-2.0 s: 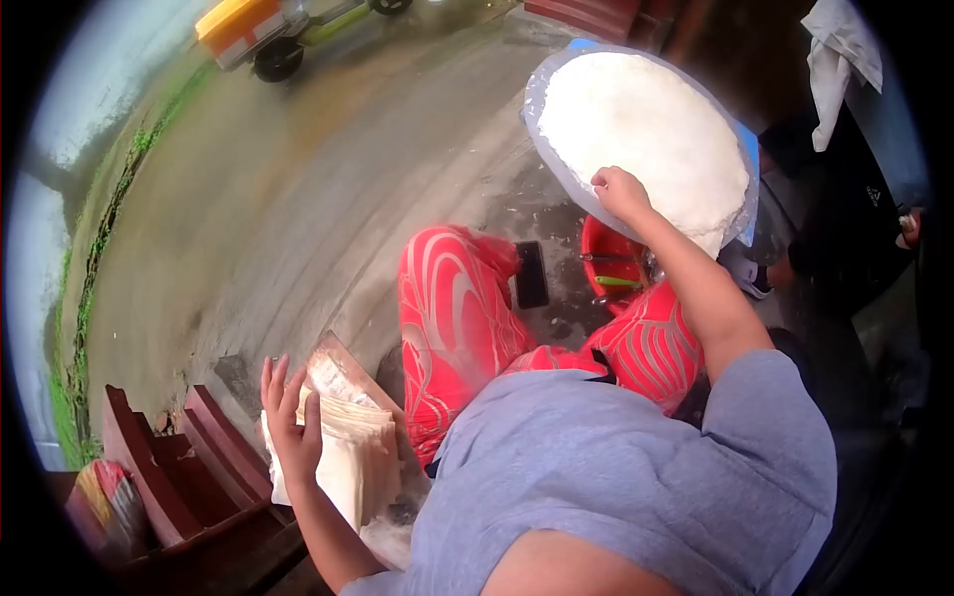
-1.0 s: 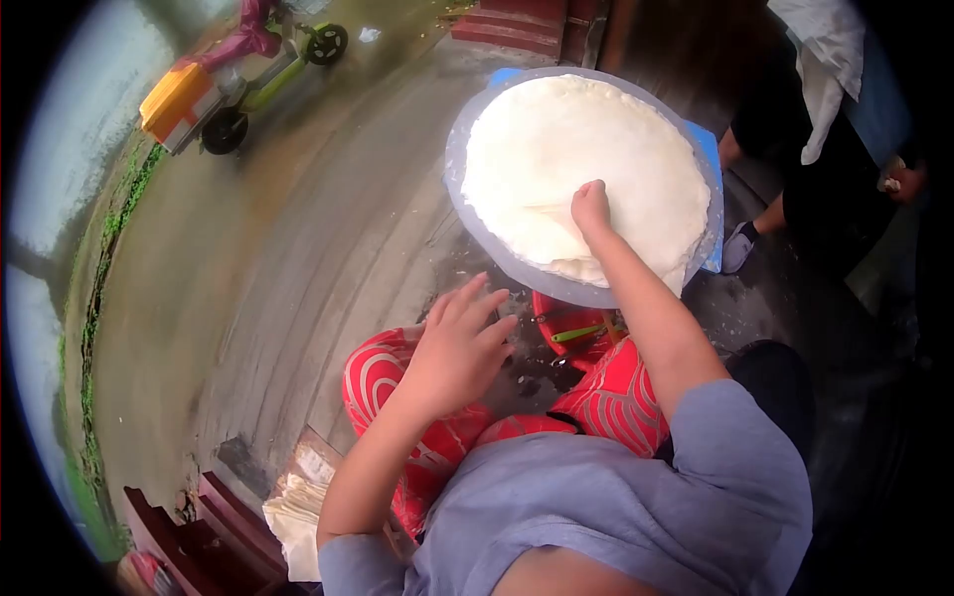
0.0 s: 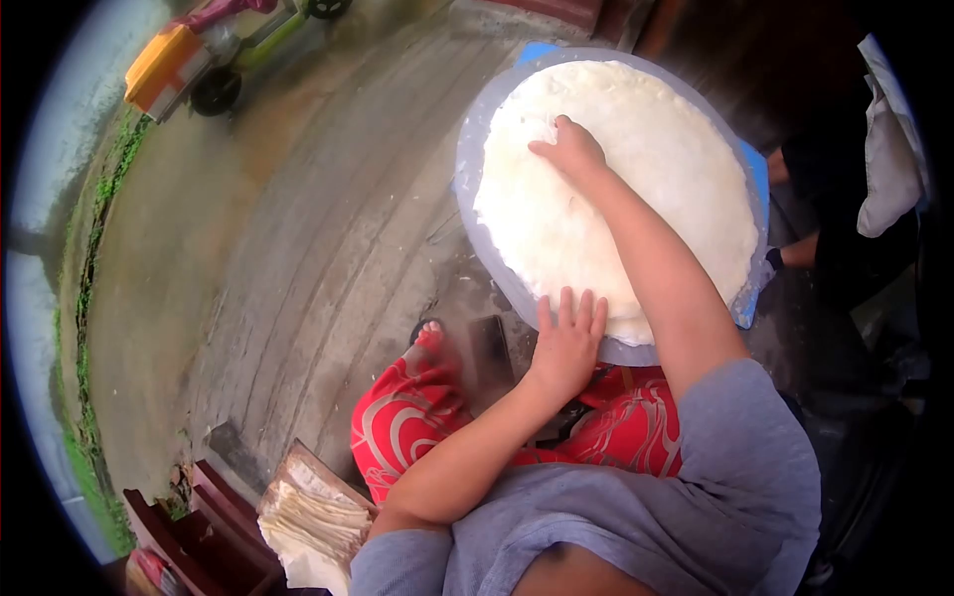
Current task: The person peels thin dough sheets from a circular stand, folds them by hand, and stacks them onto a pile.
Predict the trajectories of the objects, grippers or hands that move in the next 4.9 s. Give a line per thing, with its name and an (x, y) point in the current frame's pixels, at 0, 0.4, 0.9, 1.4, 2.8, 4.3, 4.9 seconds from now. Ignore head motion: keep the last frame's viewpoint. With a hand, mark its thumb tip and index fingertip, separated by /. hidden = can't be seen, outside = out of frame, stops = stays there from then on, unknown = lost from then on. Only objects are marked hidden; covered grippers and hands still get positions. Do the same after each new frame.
thin white dough sheet: (619, 186) (679, 166) (794, 288) (872, 365) (710, 305) (661, 231) (693, 243)
left hand: (589, 340)/(598, 297) (592, 351)/(601, 304) (681, 316)/(711, 348) (779, 286)/(781, 304) (545, 390)/(566, 374) (635, 276)/(637, 240) (623, 196)/(622, 158)
right hand: (533, 142)/(554, 129) (721, 145)/(706, 149) (900, 353)/(889, 343) unknown

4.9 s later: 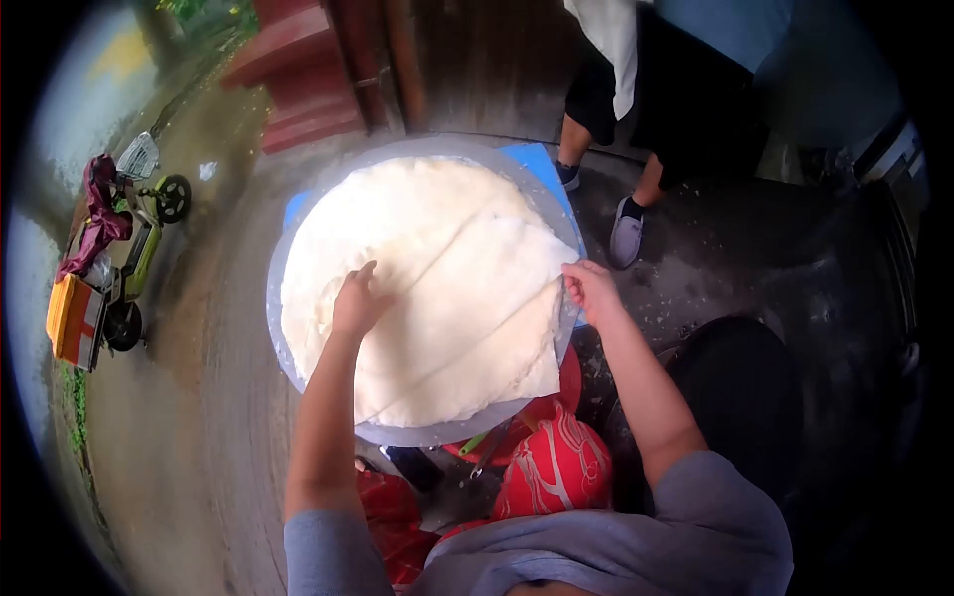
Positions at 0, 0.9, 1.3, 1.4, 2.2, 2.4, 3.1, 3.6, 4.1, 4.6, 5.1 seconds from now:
thin white dough sheet: (455, 305) (427, 315) (418, 290) (399, 282) (463, 336) (451, 323) (482, 340) (451, 353) (443, 350) (471, 326) (490, 333)
left hand: (391, 300)/(376, 268) (451, 374)/(413, 324) (298, 364)/(297, 354) (268, 337)/(267, 328) (370, 425)/(356, 400) (336, 403)/(336, 382) (543, 396)/(522, 355) (490, 428)/(488, 398) (381, 426)/(377, 420) (484, 366)/(483, 358) (483, 370)/(461, 338)
right hand: (563, 267)/(571, 272) (553, 236)/(549, 235) (575, 131)/(568, 135) (557, 114)/(547, 119) (631, 290)/(621, 280) (633, 281)/(622, 274) (600, 294)/(600, 280) (482, 342)/(481, 336) (489, 365)/(480, 338) (491, 339)/(485, 324) (521, 324)/(518, 294)

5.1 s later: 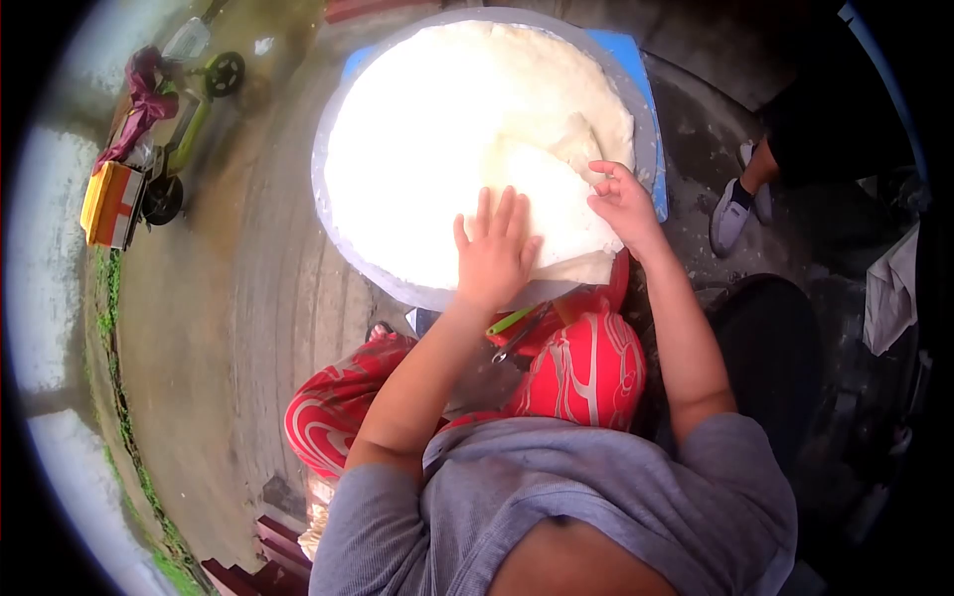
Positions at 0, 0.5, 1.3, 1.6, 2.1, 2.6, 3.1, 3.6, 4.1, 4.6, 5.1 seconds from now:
thin white dough sheet: (552, 201) (548, 198) (297, 377) (246, 572) outside (345, 574) (343, 580) (347, 573) (340, 577) (346, 565) (346, 572)
left hand: (535, 240)/(519, 200) (526, 205)/(506, 166) (231, 400)/(249, 365) (251, 590)/(243, 570) outside (348, 592)/(351, 583) outside/(329, 588) (367, 591)/(353, 594) (376, 574)/(354, 573) (352, 578)/(341, 585) (369, 586)/(368, 592)
right hand: (587, 199)/(589, 168) (584, 228)/(580, 209) (282, 346)/(280, 261) (225, 571)/(208, 536) outside (350, 567)/(339, 557) (350, 569)/(335, 558) (351, 566)/(332, 548) (386, 576)/(370, 580) (318, 559)/(314, 554) (347, 561)/(339, 552)

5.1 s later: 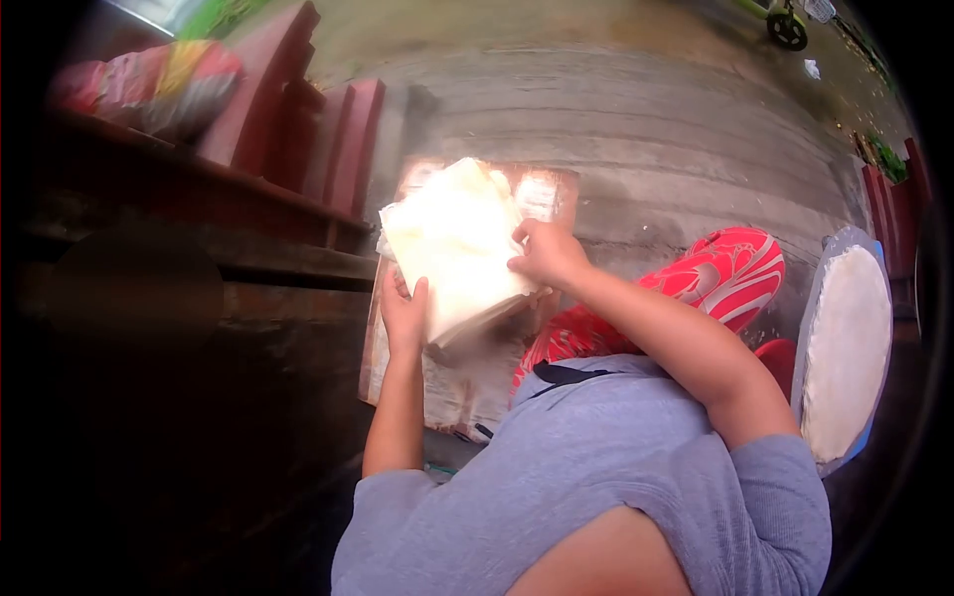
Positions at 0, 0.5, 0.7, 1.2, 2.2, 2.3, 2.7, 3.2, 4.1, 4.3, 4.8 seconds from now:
thin white dough sheet: (456, 246) (457, 252) (496, 245) (842, 258) (846, 398) (847, 400) (847, 398) (840, 364) (833, 384) stops
left hand: (423, 279)/(391, 268) (410, 256)/(417, 231) (427, 243)/(458, 203) (800, 265)/(827, 277) (846, 383)/(853, 379) (828, 414)/(839, 413) (833, 401)/(833, 397) (812, 300)/(809, 302) (828, 287)/(823, 283) (825, 279)/(820, 277) (814, 290)/(812, 278)
right hand: (516, 261)/(520, 245) (497, 258)/(489, 237) (567, 229)/(539, 188) (839, 371)/(843, 320) (823, 425)/(825, 418) (828, 436)/(831, 439) (824, 432)/(822, 430) (821, 402)/(824, 404) (809, 480)/(810, 482) stops

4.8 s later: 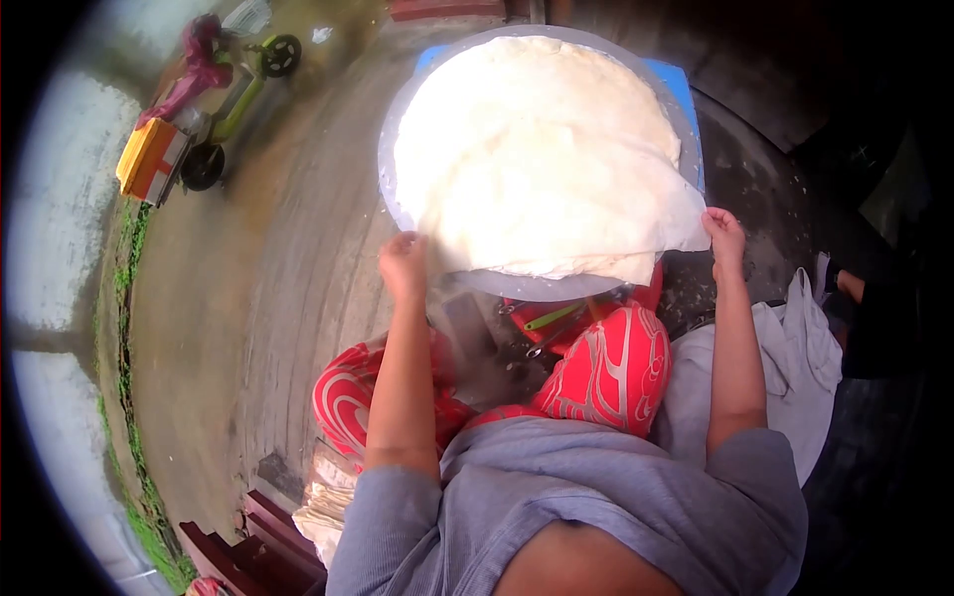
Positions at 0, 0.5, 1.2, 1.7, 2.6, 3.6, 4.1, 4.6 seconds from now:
thin white dough sheet: (555, 206) (558, 209) (553, 209) (513, 209) (557, 189) (457, 255) (281, 561) (314, 583)
left hand: (420, 239)/(410, 238) (403, 258)/(403, 261) (624, 281)/(610, 236) (515, 288)/(505, 275) (588, 235)/(578, 218) (415, 287)/(466, 276) (284, 575)/(279, 540) (314, 592)/(309, 571)
right hand: (703, 213)/(704, 210) (699, 216)/(702, 221) (677, 201)/(679, 201) (565, 230)/(563, 210) (603, 186)/(592, 183) (450, 222)/(447, 173) (248, 564)/(231, 533) (290, 591)/(277, 578)

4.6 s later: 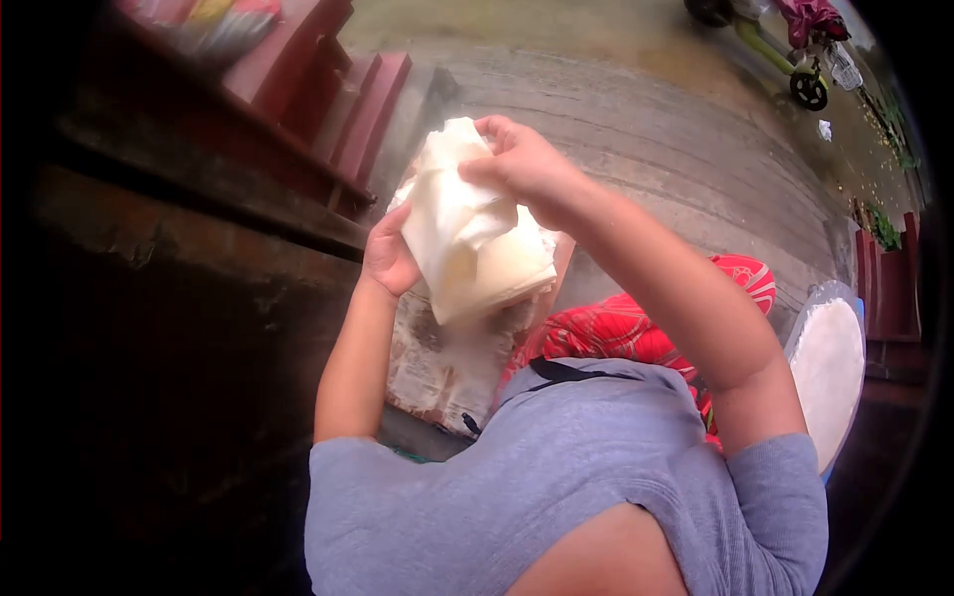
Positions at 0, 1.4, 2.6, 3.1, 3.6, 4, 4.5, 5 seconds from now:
thin white dough sheet: (455, 209) (465, 225) hidden hidden hidden hidden hidden hidden
left hand: (407, 198)/(443, 187) (463, 235)/(460, 199) unknown
right hand: (457, 171)/(458, 135) (493, 280)/(478, 240) (699, 319)/(706, 305) (794, 397)/(799, 396) (741, 509)/(742, 508) (737, 503)/(732, 507) (691, 497)/(674, 510) (692, 502)/(670, 517)

